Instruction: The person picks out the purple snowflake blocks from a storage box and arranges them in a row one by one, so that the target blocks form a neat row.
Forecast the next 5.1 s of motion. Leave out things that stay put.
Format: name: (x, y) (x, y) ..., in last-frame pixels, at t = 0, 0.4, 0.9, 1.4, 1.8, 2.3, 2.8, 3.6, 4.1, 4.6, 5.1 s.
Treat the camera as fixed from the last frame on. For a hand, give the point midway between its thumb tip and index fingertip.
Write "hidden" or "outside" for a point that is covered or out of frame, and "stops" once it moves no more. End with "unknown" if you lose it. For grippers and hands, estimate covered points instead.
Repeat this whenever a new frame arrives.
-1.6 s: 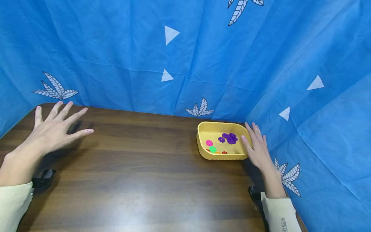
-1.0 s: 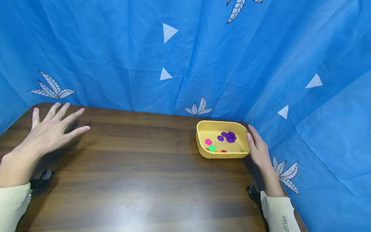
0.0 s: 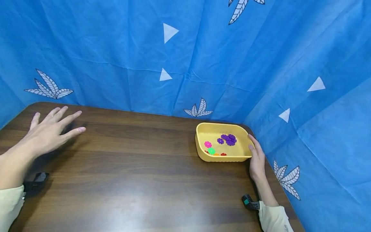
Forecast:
purple snowflake block: (220, 141) (220, 141) (220, 141) (220, 141) (220, 141) (220, 141) (221, 144) (222, 148) (218, 143) (214, 137) (210, 130)
left hand: (80, 118) (107, 118) (144, 113) (175, 114) (197, 120) (225, 131) (230, 143) (220, 149) (219, 147) (219, 144) (211, 127)

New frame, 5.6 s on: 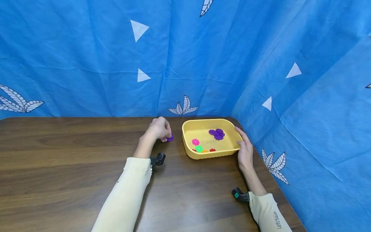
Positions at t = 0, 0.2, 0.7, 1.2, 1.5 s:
left hand: (169, 136) (169, 137) (169, 135) (175, 120) unknown

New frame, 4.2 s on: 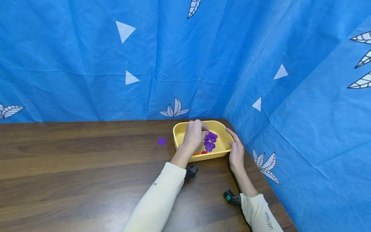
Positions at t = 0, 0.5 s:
purple snowflake block: (208, 133) (195, 125)
left hand: (208, 131) (196, 122)

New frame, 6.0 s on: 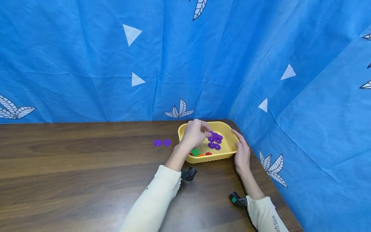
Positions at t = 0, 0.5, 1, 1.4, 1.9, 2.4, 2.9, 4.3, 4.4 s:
purple snowflake block: (211, 134) (188, 127) (157, 126) (148, 139) (148, 143) stops
left hand: (211, 133) (188, 125) (156, 125) (146, 137) (145, 142) (146, 138) (152, 130) (203, 133) (209, 137)

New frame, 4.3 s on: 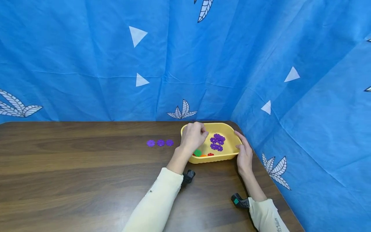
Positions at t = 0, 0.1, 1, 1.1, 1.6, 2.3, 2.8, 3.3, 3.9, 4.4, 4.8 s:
purple snowflake block: hidden hidden hidden hidden (213, 139) (206, 132) (170, 124) (143, 137) (139, 143) stops
left hand: (206, 134) (212, 138) (214, 151) (213, 150) (213, 142) (206, 131) (170, 122) (143, 136) (138, 142) (137, 129) (155, 120)

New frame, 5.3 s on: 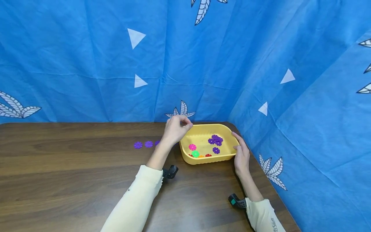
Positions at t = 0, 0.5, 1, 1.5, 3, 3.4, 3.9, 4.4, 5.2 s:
purple snowflake block: (216, 151) (216, 151) (218, 151) hidden (170, 127) (132, 138) (126, 145) stops
left hand: (191, 125) (221, 137) (221, 151) (213, 151) (170, 124) (131, 136) (124, 144) (121, 134) (130, 124)

